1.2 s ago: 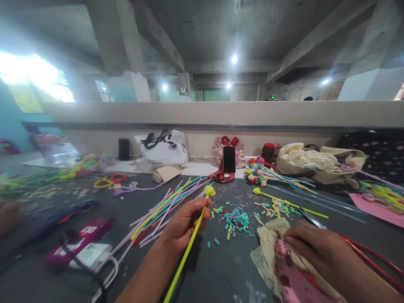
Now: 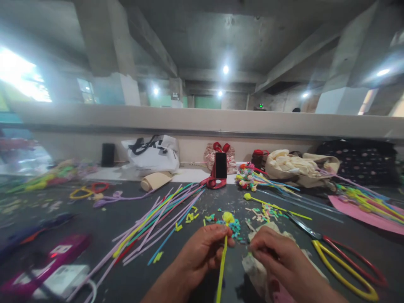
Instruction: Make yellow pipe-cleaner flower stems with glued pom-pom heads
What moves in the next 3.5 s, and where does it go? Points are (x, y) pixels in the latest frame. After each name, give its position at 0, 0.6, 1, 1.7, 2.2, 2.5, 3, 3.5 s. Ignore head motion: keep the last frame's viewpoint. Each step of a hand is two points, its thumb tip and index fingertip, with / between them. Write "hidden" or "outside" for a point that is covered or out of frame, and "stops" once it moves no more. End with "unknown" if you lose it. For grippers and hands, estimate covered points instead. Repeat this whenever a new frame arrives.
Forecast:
yellow pipe-cleaner flower stem with round head: (224, 250) (255, 249) (258, 259) (262, 260) (258, 261) (254, 266) (254, 262) (252, 251)
pink hot glue gun: (278, 290) (278, 290) (278, 290) (278, 290) (278, 290) (278, 282) (326, 243) (343, 227)
left hand: (230, 230)/(233, 236) (260, 240)/(257, 248) (263, 237)/(262, 255) (267, 242)/(267, 259) (261, 236)/(258, 244) (264, 246)/(256, 251) (266, 245)/(257, 254) (263, 242)/(252, 249)
right hand: (256, 254)/(254, 262) (263, 245)/(265, 258) (262, 242)/(265, 253) (269, 244)/(269, 256) (289, 271)/(289, 264) outside/(298, 290) (340, 253)/(323, 254) (355, 227)/(335, 231)

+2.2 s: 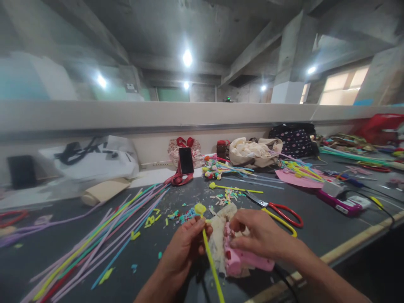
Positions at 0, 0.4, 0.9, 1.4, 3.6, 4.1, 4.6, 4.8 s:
yellow pipe-cleaner flower stem with round head: (207, 244) (209, 249) (209, 246) (208, 236) (205, 233) (205, 234) (201, 234) (198, 232)
pink hot glue gun: (241, 258) (236, 253) (265, 210) (276, 194) hidden hidden hidden (241, 239)
left hand: (210, 221)/(209, 229) (218, 229)/(211, 235) (219, 227)/(212, 237) (217, 225)/(210, 234) (208, 222)/(210, 236) (208, 222)/(209, 239) (203, 218)/(206, 236) (202, 217)/(203, 233)
right hand: (234, 243)/(235, 237) (249, 269)/(246, 254) (268, 215)/(260, 220) (280, 192)/(267, 200) unknown

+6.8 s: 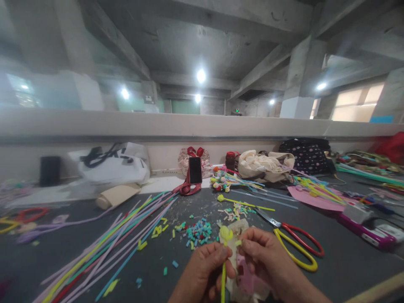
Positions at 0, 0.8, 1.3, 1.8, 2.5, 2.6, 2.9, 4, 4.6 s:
yellow pipe-cleaner flower stem with round head: (224, 261) (233, 291) (233, 294) (234, 292) (232, 291) (233, 288) (235, 272) (218, 250) (226, 250)
small yellow pipe-cleaner snippet: (238, 243) (252, 277) (253, 282) (253, 280) (252, 281) (252, 277) hidden hidden hidden
left hand: (229, 248)/(232, 263) (240, 284)/(247, 300) (241, 284)/outside (241, 284)/(248, 302) (242, 280)/(248, 299) (242, 277)/(247, 296) (238, 261)/(241, 283) (218, 238)/(223, 243) (223, 243)/(223, 241)
right hand: (242, 244)/(243, 251) (254, 266)/(253, 266) (253, 271)/(251, 274) (251, 269)/(252, 274) (250, 269)/(248, 274) (252, 262)/(246, 269) (257, 266)/(242, 242) (232, 248)/(231, 256) (223, 249)/(235, 268)

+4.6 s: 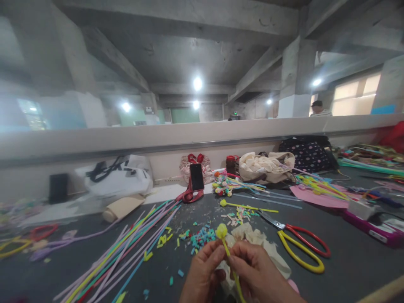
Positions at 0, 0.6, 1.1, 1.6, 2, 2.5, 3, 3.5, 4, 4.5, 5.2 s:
yellow pipe-cleaner flower stem with round head: (229, 255) (225, 258) (220, 253) (170, 264) (144, 271) (143, 274) (147, 273) (197, 264) (231, 258) (225, 258) (228, 270)
small yellow pipe-cleaner snippet: hidden hidden hidden hidden hidden hidden (181, 247) (213, 255) (231, 244) (227, 245) (232, 251)
left hand: (225, 248)/(226, 246) (224, 250)/(225, 256) (215, 244)/(217, 250) (172, 231)/(175, 235) (146, 229)/(149, 229) (142, 228)/(146, 227) (151, 230)/(154, 230) (202, 245)/(203, 254) (230, 241)/(233, 257) (227, 240)/(228, 256) (232, 247)/(232, 261)
right hand: (225, 255)/(238, 273) (227, 264)/(237, 277) (219, 286)/(238, 297) (221, 250)/(222, 258) (183, 242)/(175, 247) (175, 247)/(175, 251) (183, 249)/(180, 250) (214, 259)/(214, 261) (236, 247)/(235, 253) (227, 246)/(230, 253) (236, 251)/(235, 256)

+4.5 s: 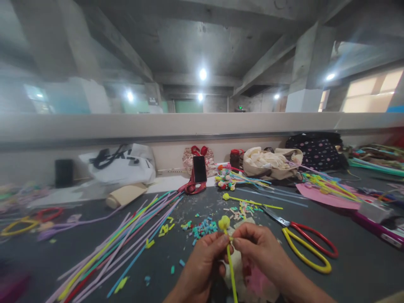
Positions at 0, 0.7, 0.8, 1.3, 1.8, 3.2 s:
yellow pipe-cleaner flower stem with round head: (229, 253) (232, 265) (234, 268) (231, 262) (237, 263) (232, 260)
pink hot glue gun: (256, 279) (256, 279) (256, 279) (256, 279) (256, 279) (302, 214)
small yellow pipe-cleaner snippet: (231, 240) (237, 246) (240, 250) (241, 250) (241, 251) hidden
left hand: (232, 235)/(232, 251) (237, 243)/(236, 256) (240, 245)/(241, 258) (234, 239)/(232, 255) (241, 247)/(241, 261) (240, 246)/(232, 256)
right hand: (231, 241)/(234, 247) (241, 247)/(240, 251) (242, 248)/(240, 252) (263, 264)/(260, 264) (242, 252)/(244, 261) (303, 214)/(289, 222)

